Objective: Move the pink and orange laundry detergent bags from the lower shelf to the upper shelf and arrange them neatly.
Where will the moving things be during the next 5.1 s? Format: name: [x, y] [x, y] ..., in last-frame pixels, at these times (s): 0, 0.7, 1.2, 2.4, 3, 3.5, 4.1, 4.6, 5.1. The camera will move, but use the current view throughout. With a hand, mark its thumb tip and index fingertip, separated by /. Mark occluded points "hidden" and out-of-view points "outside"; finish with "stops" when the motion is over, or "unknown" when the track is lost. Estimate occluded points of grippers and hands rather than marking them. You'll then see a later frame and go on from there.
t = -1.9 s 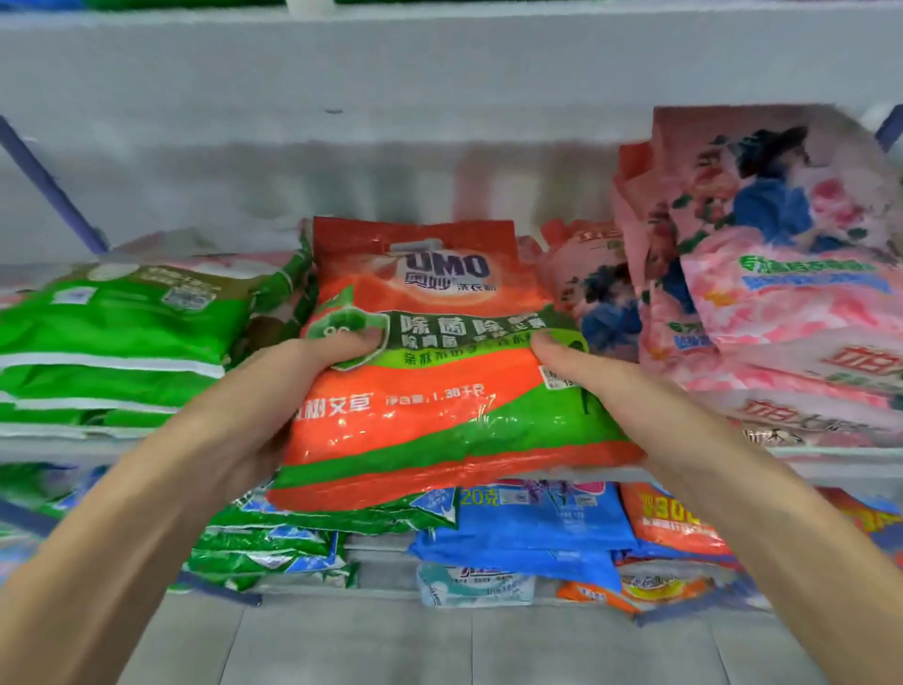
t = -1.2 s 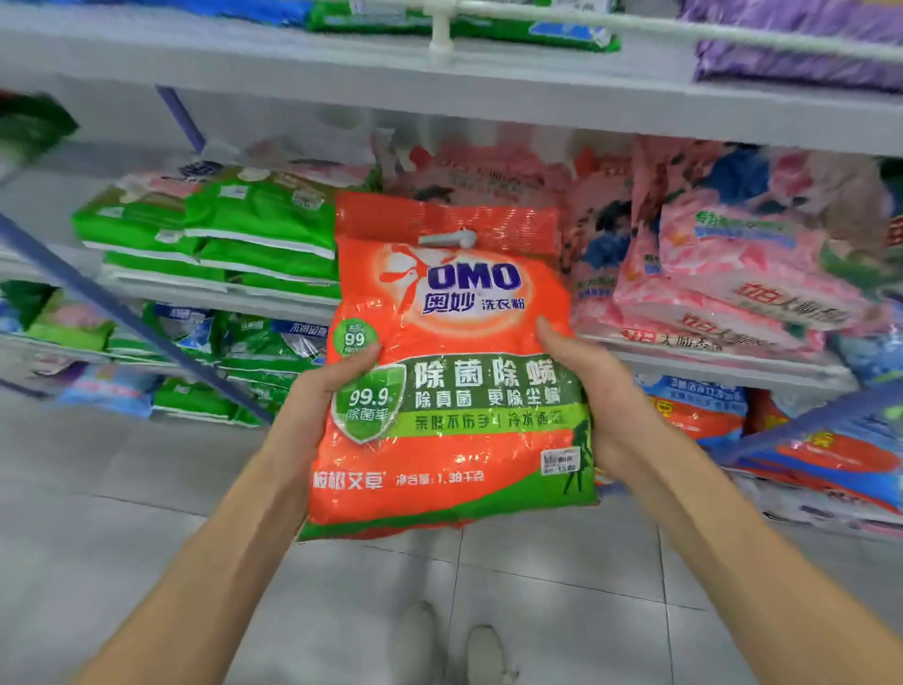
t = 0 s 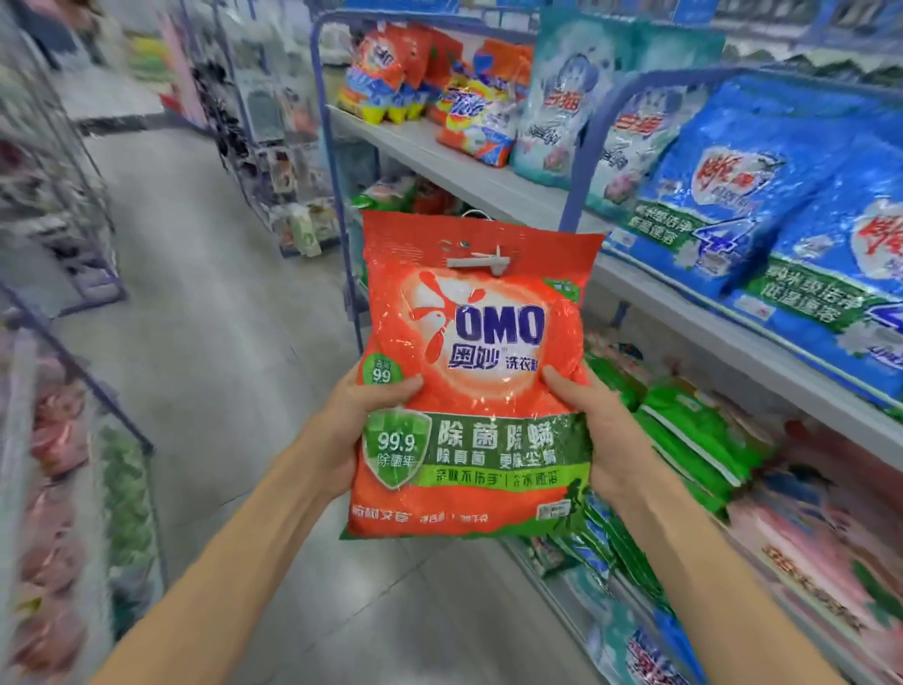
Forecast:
orange and green OMO detergent bag: [473, 379] [339, 271] [336, 223] [349, 193] [378, 196] [400, 199] [392, 192] stops
white, pink and green soap powder bag: [384, 195] [384, 195] [384, 195] [384, 195] [384, 195] [384, 195] [386, 197] [361, 199] [363, 207]
left hand: [426, 389]/[431, 367] [321, 276]/[327, 279] [324, 227]/[327, 235] [350, 199]/[359, 214] unknown
right hand: [536, 374]/[524, 356] [387, 280]/[393, 278] [374, 236]/[377, 238] [373, 209]/[380, 207] unknown

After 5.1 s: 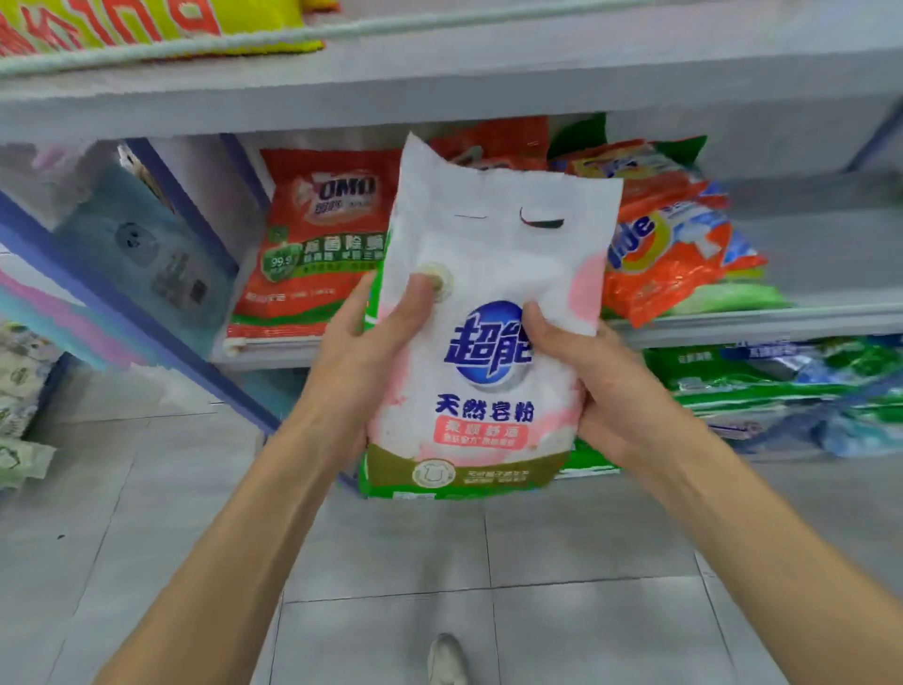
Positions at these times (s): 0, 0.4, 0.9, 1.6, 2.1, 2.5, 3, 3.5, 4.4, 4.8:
white, pink and green soap powder bag: [483, 332] outside outside outside outside outside outside outside outside outside
left hand: [431, 284]/[426, 265] outside unknown
right hand: [525, 317]/[505, 300] outside outside outside outside outside outside outside outside outside

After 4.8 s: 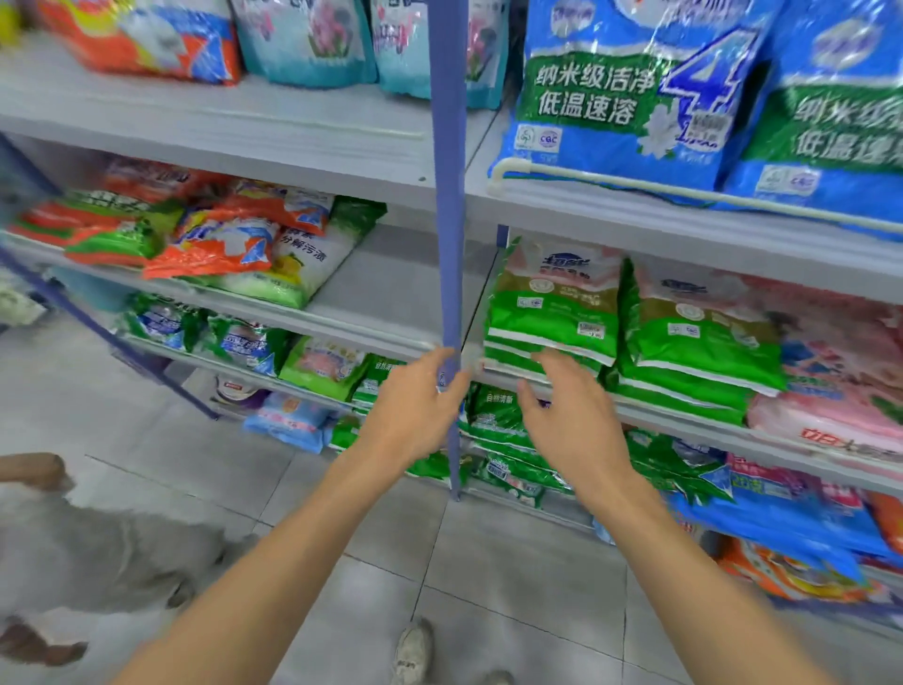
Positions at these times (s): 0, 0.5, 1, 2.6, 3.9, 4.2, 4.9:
orange and green OMO detergent bag: [141, 212] [141, 212] [141, 212] [127, 223] hidden [56, 205] [81, 196]
left hand: [468, 368]/[460, 350] [293, 416]/[285, 393] [189, 344]/[192, 328] [16, 231]/[33, 231] unknown
right hand: [521, 381]/[536, 353] [419, 406]/[435, 387] [303, 334]/[323, 312] [102, 202]/[148, 215] unknown

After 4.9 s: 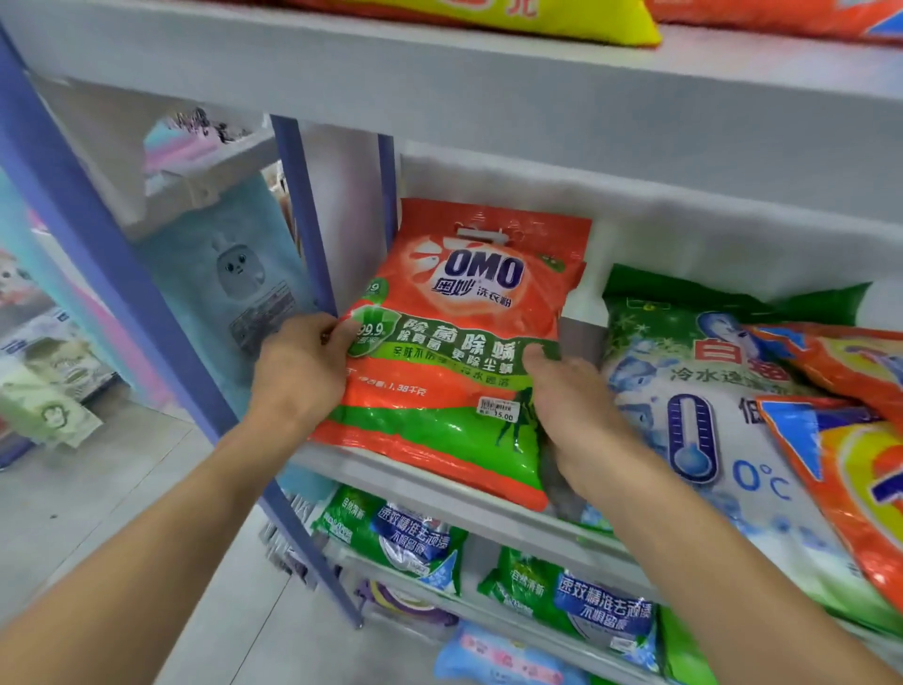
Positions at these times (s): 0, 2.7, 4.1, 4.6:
small orange Tide bag: [847, 473] outside hidden hidden
small orange Tide bag: [840, 360] outside hidden hidden
left hand: [355, 314]/[351, 348] outside unknown
right hand: [516, 335]/[511, 374] outside unknown

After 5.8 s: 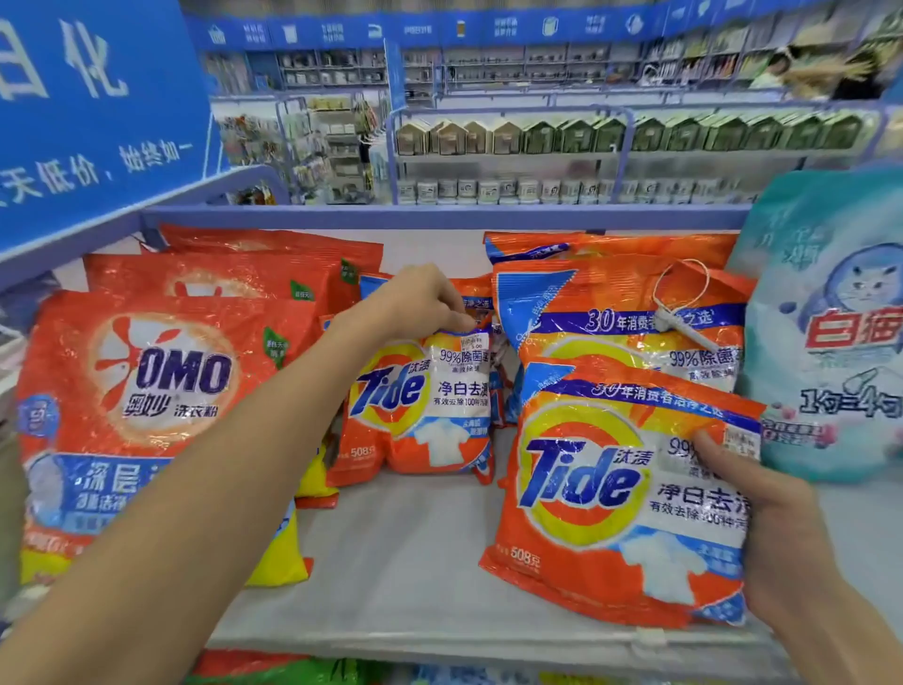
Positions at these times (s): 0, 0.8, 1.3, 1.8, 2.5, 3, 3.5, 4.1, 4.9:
small orange Tide bag: [416, 393] [435, 374] [432, 301] stops
small orange Tide bag: [628, 491] [631, 498] [590, 487] [439, 400] [436, 428] [432, 409] [433, 404] [435, 393] [424, 386]
left hand: [475, 321]/[462, 329] [481, 281]/[494, 264] [447, 303]/[446, 301] [339, 302]/[381, 319] [400, 357]/[348, 307] [399, 478]/[349, 370] [396, 475]/[344, 379] [397, 491]/[366, 406] outside
right hand: [691, 449]/[660, 427] [682, 417]/[658, 399] [631, 398]/[617, 388] [463, 285]/[462, 302] [492, 451]/[540, 375] [484, 478]/[493, 395] [451, 455]/[492, 406] [479, 479]/[492, 441] outside

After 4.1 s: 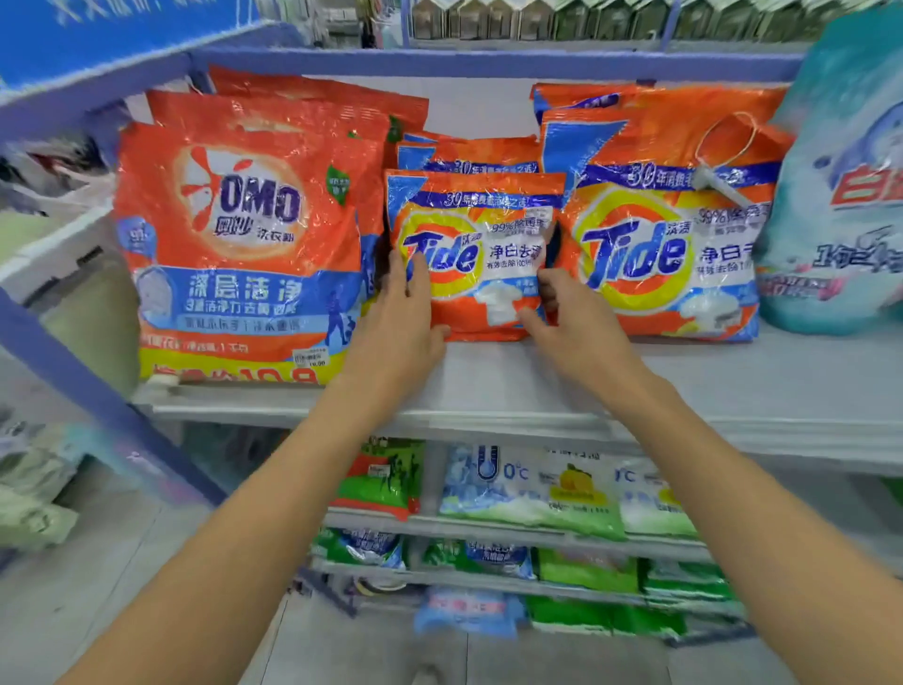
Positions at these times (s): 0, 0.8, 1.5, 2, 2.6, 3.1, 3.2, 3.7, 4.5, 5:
left hand: [445, 325]/[417, 250] [521, 645]/[480, 565] outside outside outside outside outside outside outside outside
right hand: [518, 314]/[530, 285] [710, 625]/[704, 562] outside outside outside outside outside outside outside outside

